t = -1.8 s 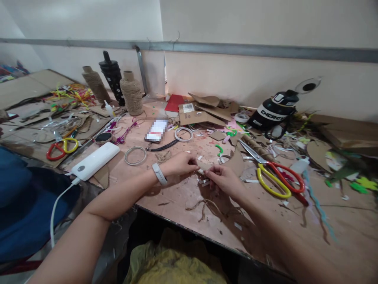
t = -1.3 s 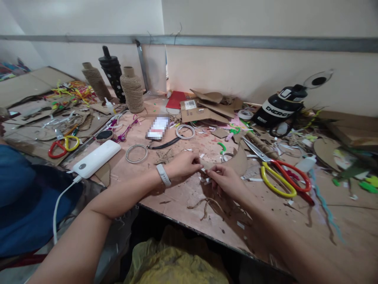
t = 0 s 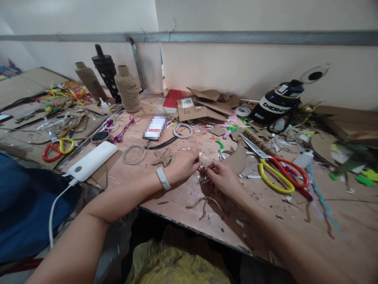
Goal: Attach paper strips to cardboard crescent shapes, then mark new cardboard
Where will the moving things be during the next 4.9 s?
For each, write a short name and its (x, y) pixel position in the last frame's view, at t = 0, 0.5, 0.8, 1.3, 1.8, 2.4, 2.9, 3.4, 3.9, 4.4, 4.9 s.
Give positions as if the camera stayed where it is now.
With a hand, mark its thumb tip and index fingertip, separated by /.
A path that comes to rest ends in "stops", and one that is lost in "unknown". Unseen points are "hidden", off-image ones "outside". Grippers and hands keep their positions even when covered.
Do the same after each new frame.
cardboard crescent: (237, 161) (235, 160) (234, 159) (234, 158) (236, 157) (238, 158) (240, 157) (240, 156) (243, 156) (247, 152) (245, 153)
left hand: (199, 162)/(197, 163) (200, 163)/(196, 162) (200, 163)/(196, 160) (198, 163)/(194, 157) (193, 159)/(194, 158) (196, 166)/(195, 164) (197, 165)/(194, 167) (197, 170)/(193, 171) (202, 167)/(197, 171) (203, 166)/(197, 170) (202, 164)/(196, 168)
right hand: (205, 169)/(207, 174) (205, 169)/(207, 174) (209, 169)/(209, 170) (201, 177)/(201, 167) (204, 174)/(204, 168) (206, 172)/(207, 168) (208, 171)/(207, 168) (208, 171)/(208, 168) (209, 170)/(207, 166) (218, 164)/(216, 158) (222, 162)/(220, 160)

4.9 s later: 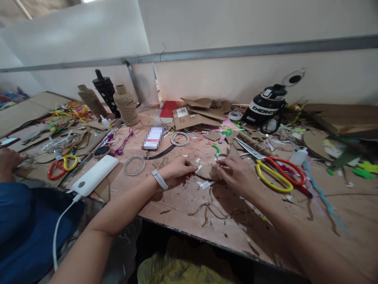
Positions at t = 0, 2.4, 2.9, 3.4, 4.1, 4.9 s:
cardboard crescent: (233, 156) (220, 170) (220, 170) (220, 170) (212, 171) (229, 161)
red and yellow scissors: (269, 163) hidden (241, 171) (264, 157) (267, 163) (267, 163)
small white paper strip: (198, 168) (192, 146) (194, 151) (197, 166) stops
left hand: (199, 169)/(194, 174) (197, 155)/(193, 155) (198, 154)/(195, 157) (196, 169)/(195, 171) (196, 169)/(194, 172) (196, 169)/(191, 173)

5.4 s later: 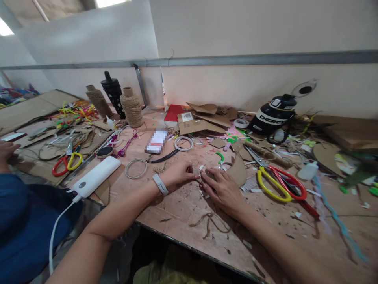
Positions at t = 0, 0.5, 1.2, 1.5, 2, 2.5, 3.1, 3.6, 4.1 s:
cardboard crescent: (237, 172) (241, 165) (243, 168) (243, 171) (236, 159) (198, 157) (196, 148) (193, 148) (181, 154)
small white paper strip: (200, 175) (203, 174) (207, 170) (207, 170) (206, 174) (214, 177) (212, 171) (214, 175) (208, 178)
twine star: (164, 169) (164, 169) (164, 169) (164, 169) (174, 181) (189, 200) (187, 205) (187, 207) (187, 209)
left hand: (201, 177)/(192, 177) (211, 205)/(211, 171) unknown
right hand: (205, 183)/(201, 174) (219, 179)/(212, 170) (214, 187)/(210, 175) (216, 187)/(210, 171) (228, 176)/(214, 173) (228, 165)/(214, 165) (215, 170)/(217, 184) (217, 168)/(213, 185) (215, 166)/(213, 180)

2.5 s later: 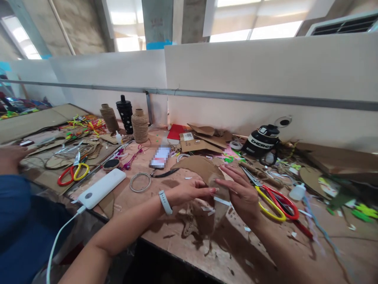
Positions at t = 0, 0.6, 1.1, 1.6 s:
cardboard crescent: (206, 170) (201, 166) (199, 166) (191, 169)
twine star: (194, 211) (192, 216) (192, 218) (192, 222)
left hand: (217, 190)/(216, 201) (214, 181)/(211, 190) (216, 187)/(212, 200) (206, 178)/(205, 197)
right hand: (226, 181)/(215, 181) (216, 185)/(217, 199) (217, 183)/(214, 199) (216, 182)/(214, 196)

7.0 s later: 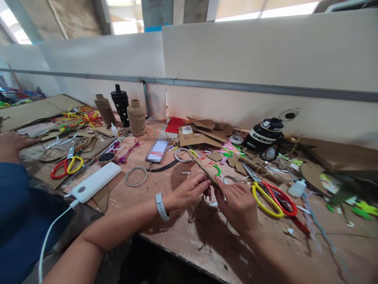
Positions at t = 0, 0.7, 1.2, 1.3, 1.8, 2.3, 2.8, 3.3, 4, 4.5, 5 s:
cardboard crescent: (204, 169) (206, 170) (206, 170) (206, 170) (206, 170) (205, 169) (212, 159) (216, 159) stops
twine star: (194, 211) (194, 213) (194, 213) (194, 213) (194, 214) (196, 213) (202, 211) stops
left hand: (212, 182)/(209, 191) (215, 185)/(211, 192) (214, 185)/(210, 192) (214, 186)/(211, 193) (213, 185)/(210, 193) (211, 184)/(207, 192) (219, 177)/(215, 184) (222, 175)/(217, 183) stops
right hand: (217, 186)/(212, 178) (216, 187)/(212, 179) (216, 188)/(212, 179) (216, 187)/(211, 179) (216, 187)/(212, 179) (215, 188)/(212, 180) (224, 186)/(217, 176) stops

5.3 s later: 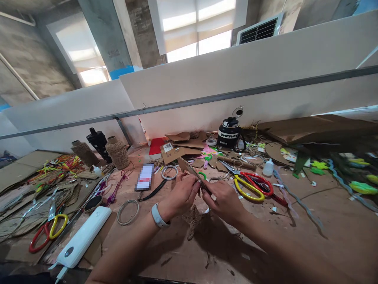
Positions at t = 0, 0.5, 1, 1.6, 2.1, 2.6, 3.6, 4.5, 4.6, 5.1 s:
cardboard crescent: (190, 169) (189, 169) (189, 169) (190, 168) (190, 166) (184, 169) (182, 171) (180, 171) (180, 171) (181, 175)
twine star: (193, 223) (192, 223) (192, 223) (195, 221) (196, 226) (194, 227) (192, 226) (188, 229) (188, 228) (186, 231)
left hand: (199, 183)/(198, 191) (198, 183)/(197, 191) (198, 183)/(197, 191) (199, 184)/(199, 191) (203, 185)/(203, 193) (200, 188)/(199, 192) (197, 187)/(198, 190) (190, 184)/(194, 191) stops
right hand: (204, 189)/(197, 182) (204, 189)/(198, 182) (204, 190)/(197, 183) (203, 187)/(202, 190) (206, 183)/(207, 191) (203, 187)/(202, 191) (200, 193)/(196, 188) (197, 193)/(190, 183) (197, 193)/(190, 183) (197, 193)/(189, 180)

